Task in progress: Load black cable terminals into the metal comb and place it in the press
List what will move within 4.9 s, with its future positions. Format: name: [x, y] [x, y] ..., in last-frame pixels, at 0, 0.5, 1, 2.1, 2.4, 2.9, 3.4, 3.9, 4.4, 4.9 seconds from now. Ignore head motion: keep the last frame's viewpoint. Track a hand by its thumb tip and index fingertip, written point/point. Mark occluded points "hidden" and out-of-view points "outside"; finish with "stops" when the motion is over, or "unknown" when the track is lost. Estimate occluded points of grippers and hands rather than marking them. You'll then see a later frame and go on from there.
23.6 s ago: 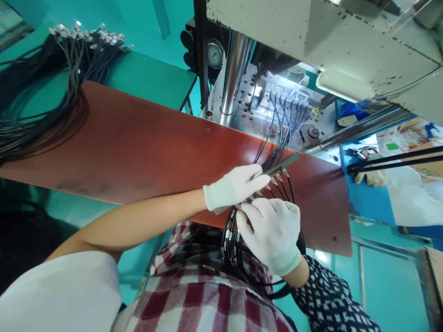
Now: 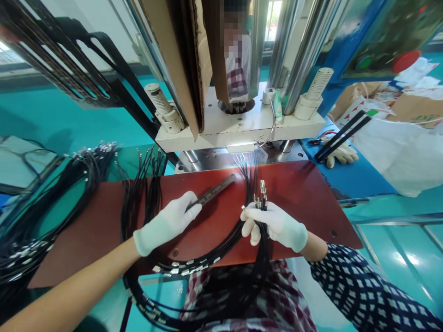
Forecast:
slotted metal comb bar: [211, 193] [237, 188] [239, 179] [232, 188] [232, 191] [235, 194] [238, 188] [231, 186] [231, 189] [235, 183]
black cable bundle with metal terminals: [204, 321] [199, 325] [197, 325] [193, 322] [192, 319] [195, 314] [196, 318] [195, 320] [191, 317] [193, 317]
left hand: [203, 203]/[195, 210] [234, 189]/[236, 211] [236, 194]/[232, 204] [228, 192]/[230, 209] [228, 193]/[226, 210] [231, 197]/[229, 213] [232, 198]/[227, 211] [227, 191]/[225, 206] [226, 192]/[230, 207] [230, 196]/[226, 206]
right hand: [245, 209]/[244, 220] [228, 220]/[228, 229] [230, 219]/[232, 228] [231, 213]/[230, 222] [231, 217]/[232, 221] [230, 219]/[236, 226] [232, 213]/[236, 213] [242, 200]/[240, 197] [233, 207]/[236, 212] [233, 206]/[237, 211]

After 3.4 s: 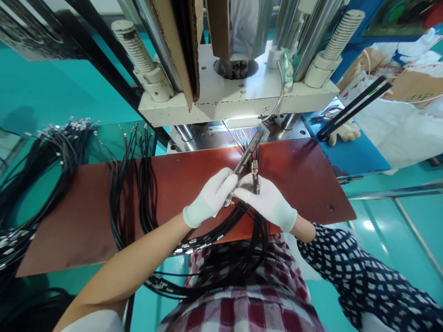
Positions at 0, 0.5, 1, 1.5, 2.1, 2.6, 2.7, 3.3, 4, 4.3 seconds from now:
left hand: [236, 176]/[230, 190] [231, 169]/[228, 185] [230, 170]/[233, 186] [234, 174]/[228, 185] [232, 174]/[233, 188] [232, 175]/[234, 190] [234, 177]/[231, 192] [233, 177]/[234, 191] [236, 179]/[231, 192] [233, 182]/[231, 195]
right hand: [236, 192]/[239, 192] [247, 178]/[242, 175] [238, 186]/[240, 191] [236, 185]/[240, 190] [251, 180]/[244, 189] [243, 184]/[247, 188] [240, 185]/[246, 189] [246, 179]/[252, 191] [263, 169]/[257, 180] [250, 175]/[257, 191]

